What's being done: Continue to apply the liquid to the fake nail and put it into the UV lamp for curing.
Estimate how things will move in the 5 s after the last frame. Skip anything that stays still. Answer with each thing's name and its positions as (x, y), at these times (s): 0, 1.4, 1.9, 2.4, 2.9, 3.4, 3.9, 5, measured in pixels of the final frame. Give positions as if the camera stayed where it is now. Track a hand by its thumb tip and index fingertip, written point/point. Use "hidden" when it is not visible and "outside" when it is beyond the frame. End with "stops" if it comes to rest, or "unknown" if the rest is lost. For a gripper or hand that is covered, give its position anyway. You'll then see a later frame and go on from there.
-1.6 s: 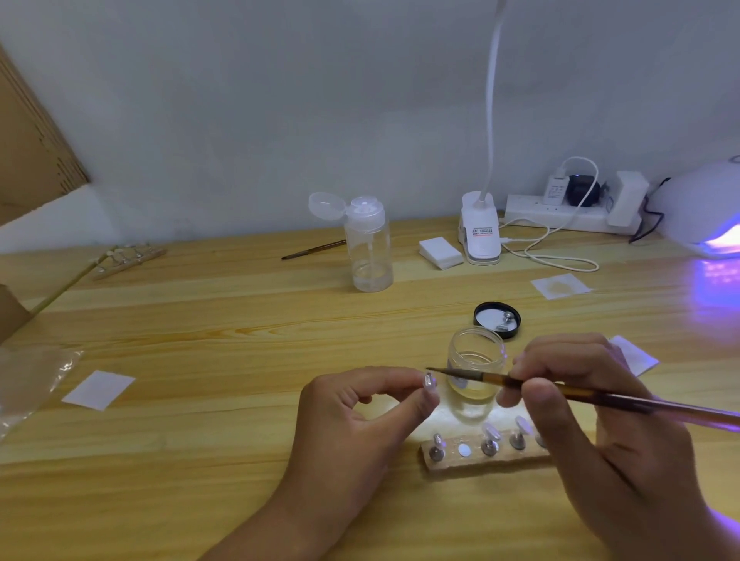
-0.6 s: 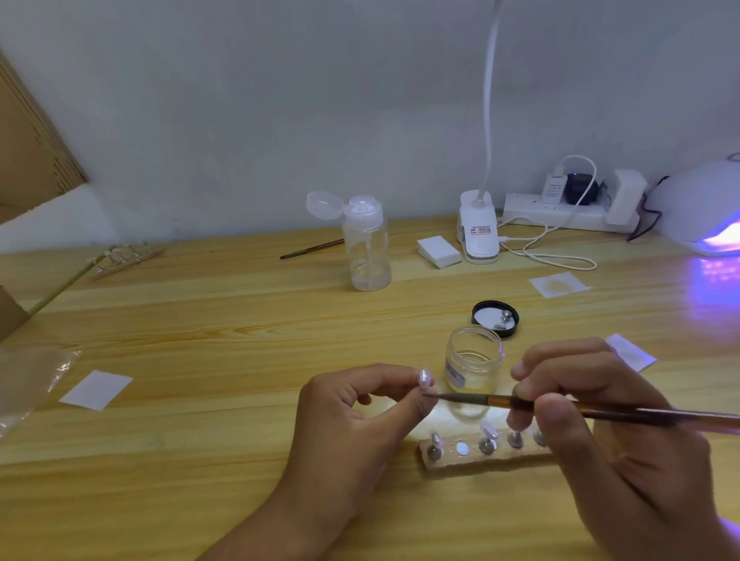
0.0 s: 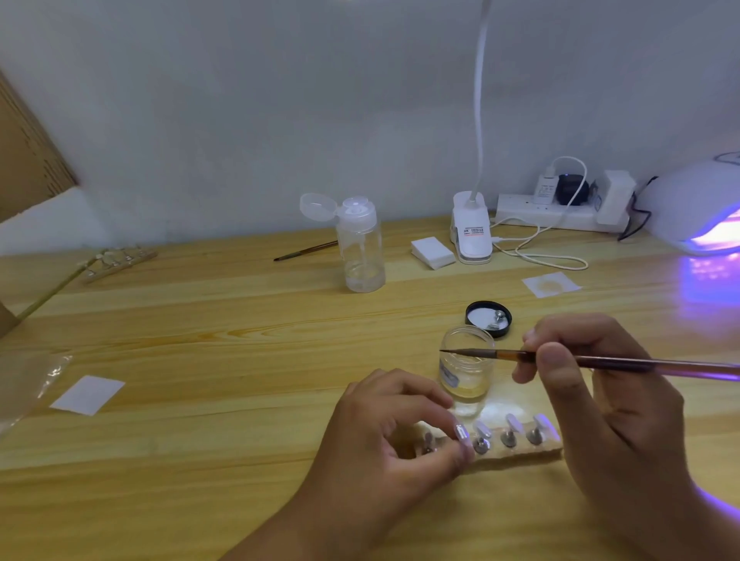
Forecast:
brown-handled nail brush: (595, 362) (528, 334) (558, 327) (587, 339) (585, 400) (583, 404) (579, 407) (574, 402)
fake nail on metal stand: (461, 434) (428, 445) stops
fake nail on metal stand: (481, 436) (457, 440) (445, 417) (422, 386) stops
wooden nail stand base: (487, 449) (461, 451) stops
left hand: (481, 450)/(469, 424) (472, 455)/(462, 440) (446, 422)/(450, 418) (438, 400)/(437, 398) (425, 400)/(435, 398) (426, 401)/(432, 403) (426, 407)/(432, 409) (427, 406)/(434, 399)
right hand: (552, 344)/(535, 351) (502, 335)/(494, 345) (522, 326)/(512, 337) (547, 331)/(536, 346) (533, 365)/(509, 376) (524, 384)/(509, 395) (517, 382)/(507, 395) (518, 375)/(506, 387)

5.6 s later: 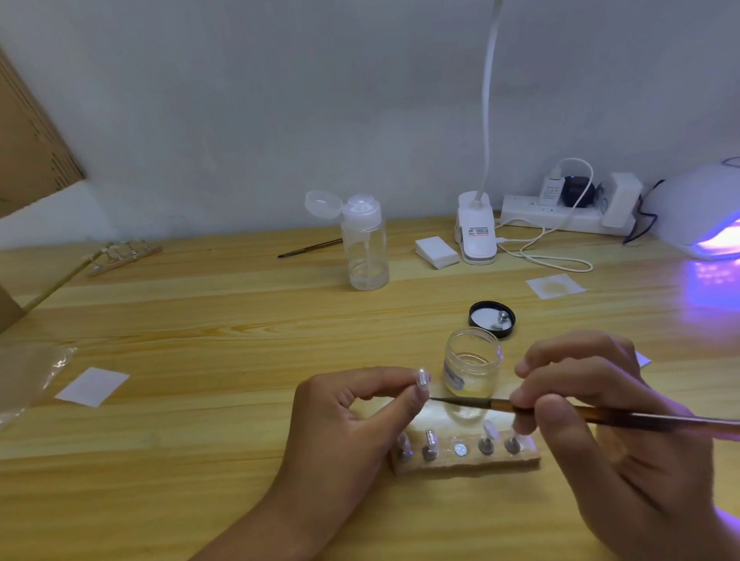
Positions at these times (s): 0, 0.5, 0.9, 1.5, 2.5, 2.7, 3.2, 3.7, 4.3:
brown-handled nail brush: (590, 414) (592, 399) (592, 404) (592, 411) (593, 406) (592, 400) (588, 404) (617, 346) (593, 347)
right hand: (553, 378)/(518, 394) (550, 369)/(513, 378) (547, 372)/(510, 383) (543, 375)/(507, 391) (545, 374)/(506, 391) (556, 370)/(514, 382) (544, 371)/(504, 376) (557, 327)/(537, 328) (547, 337)/(528, 342)

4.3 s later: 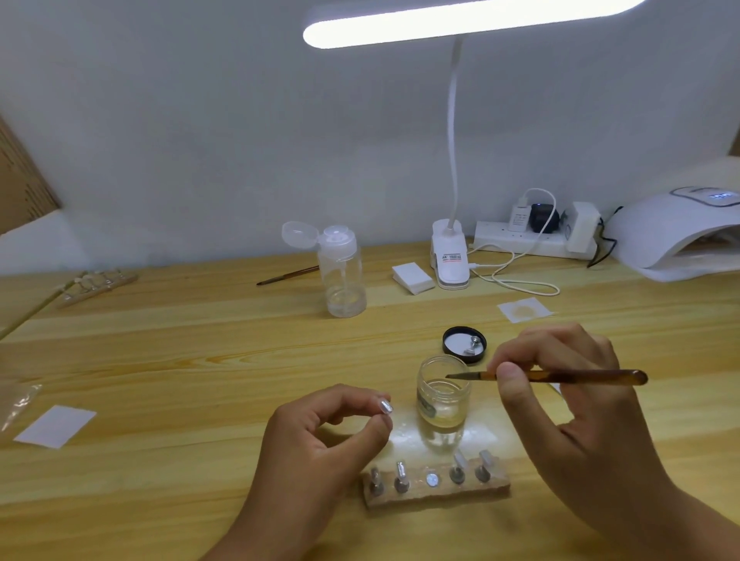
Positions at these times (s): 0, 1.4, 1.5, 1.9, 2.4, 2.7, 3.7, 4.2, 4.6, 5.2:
brown-handled nail brush: (547, 376) (494, 378) (492, 379) (525, 373) (560, 375) (563, 370) (545, 436) (528, 439) (547, 443) (540, 440)
right hand: (505, 367)/(489, 372) (471, 382)/(455, 381) (468, 382)/(454, 382) (491, 370)/(479, 382) (517, 361)/(502, 381) (517, 357)/(502, 374) (501, 399)/(470, 393) (477, 407)/(450, 405) (495, 418)/(468, 426) (479, 412)/(459, 416)

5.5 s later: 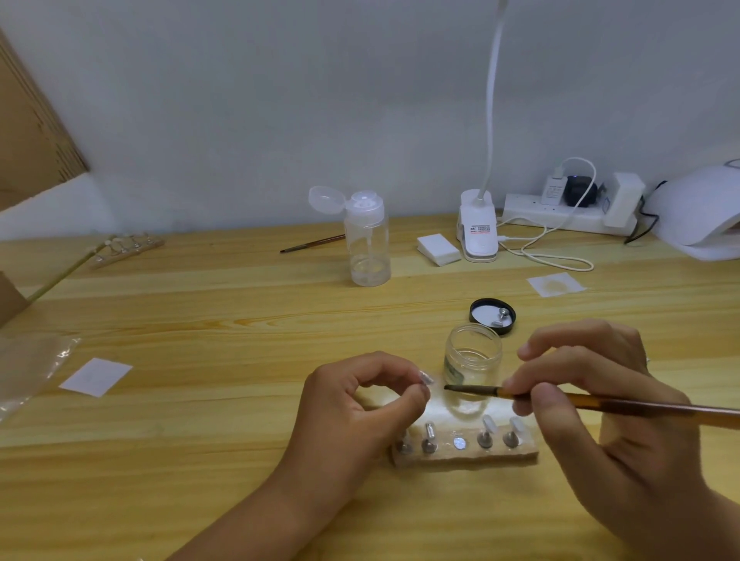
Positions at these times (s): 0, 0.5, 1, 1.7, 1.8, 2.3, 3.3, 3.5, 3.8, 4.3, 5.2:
brown-handled nail brush: (595, 403) (588, 394) (569, 389) (578, 380) (578, 390) (612, 348) (572, 327) (539, 338) (533, 341) (602, 339) (641, 322)
fake nail on metal stand: (429, 436) (429, 436) (429, 436) (429, 436) (429, 436) (429, 436) (430, 432) (431, 435) (437, 442) (424, 409) (420, 390)
fake nail on metal stand: (425, 377) (424, 375) (421, 371) (419, 368) (419, 369) (464, 422) (460, 440) stops
left hand: (426, 393)/(434, 386) (423, 387)/(429, 388) (425, 383)/(428, 377) (430, 376)/(428, 370) (432, 378)/(428, 371) (466, 437)/(468, 429) (438, 451)/(431, 428) (445, 452)/(437, 431) (443, 439)/(439, 442) (428, 406)/(425, 408) (426, 397)/(429, 397)
right hand: (534, 378)/(510, 389) (528, 370)/(501, 373) (518, 368)/(490, 371) (529, 363)/(497, 366) (527, 368)/(495, 378) (573, 326)/(536, 335) (537, 317)/(518, 338) (511, 335)/(495, 346) (504, 343)/(487, 348) (556, 326)/(534, 341) (609, 295)/(569, 310)

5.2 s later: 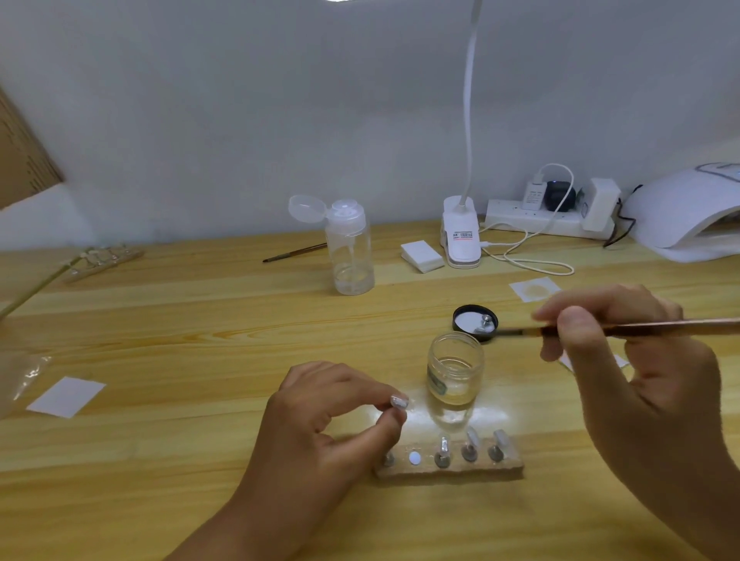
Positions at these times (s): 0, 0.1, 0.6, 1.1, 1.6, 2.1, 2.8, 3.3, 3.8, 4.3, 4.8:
brown-handled nail brush: (613, 330) (647, 290) (541, 451) (537, 458) (532, 473) (531, 472) (540, 482) (550, 485) (548, 471) (534, 453) (535, 457)
fake nail on metal stand: (399, 403) (396, 399) (391, 400) (388, 396) stops
left hand: (406, 410)/(409, 410) (405, 409)/(408, 405) (402, 407)/(396, 407) (389, 405)/(397, 406) (390, 400)/(400, 403) (391, 400)/(399, 399) (383, 401)/(396, 401) (387, 398)/(401, 399) (390, 396)/(399, 393) (400, 391)/(404, 383) (400, 392)/(403, 391)
right hand: (582, 304)/(544, 318) (604, 295)/(559, 295) (507, 406)/(466, 402) (478, 407)/(456, 403) (475, 410)/(455, 416) (485, 403)/(455, 419) (506, 409)/(473, 440) (508, 408)/(471, 436) (524, 398)/(470, 421) (509, 387)/(461, 409) (503, 387)/(459, 412)

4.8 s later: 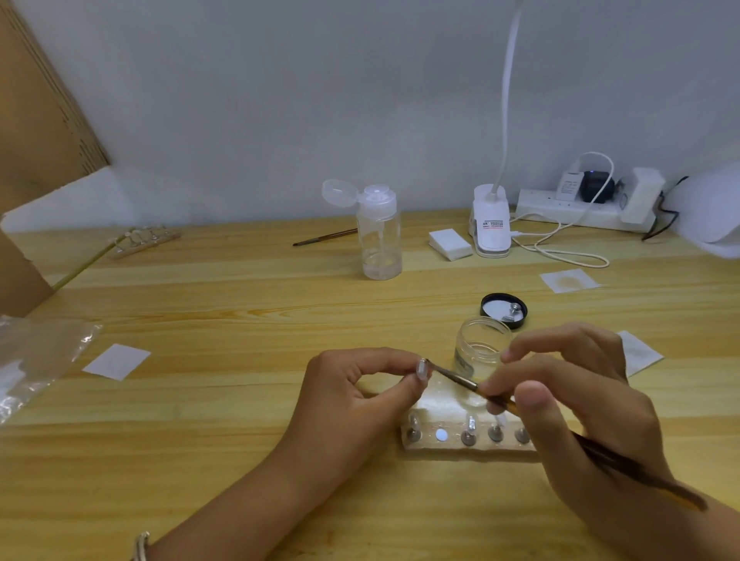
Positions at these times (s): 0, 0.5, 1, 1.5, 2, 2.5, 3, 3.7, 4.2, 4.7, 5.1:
brown-handled nail brush: (567, 435) (573, 452) (575, 447) (551, 434) (548, 429) (562, 437) (565, 431) (558, 431) (599, 382) (594, 387) (591, 390)
fake nail on metal stand: (422, 368) (421, 369) (424, 370) (422, 372) (420, 370) (416, 365) (417, 365) (417, 365) (441, 396) (441, 431) (441, 431)
left hand: (430, 370)/(433, 369) (425, 372)/(432, 369) (419, 379)/(432, 373) (413, 382)/(428, 374) (413, 378)/(425, 374) (416, 372)/(428, 361) (421, 372)/(431, 361) (425, 368)/(430, 362) (444, 409)/(447, 405) (449, 454)/(447, 416) (427, 445)/(428, 433)
right hand: (538, 365)/(489, 392) (540, 377)/(486, 404) (543, 380)/(490, 402) (508, 379)/(482, 392) (510, 375)/(485, 395) (531, 373)/(484, 402) (534, 361)/(485, 396) (522, 367)/(479, 395) (579, 323)/(526, 353) (571, 329)/(521, 359) (567, 332)/(520, 363)

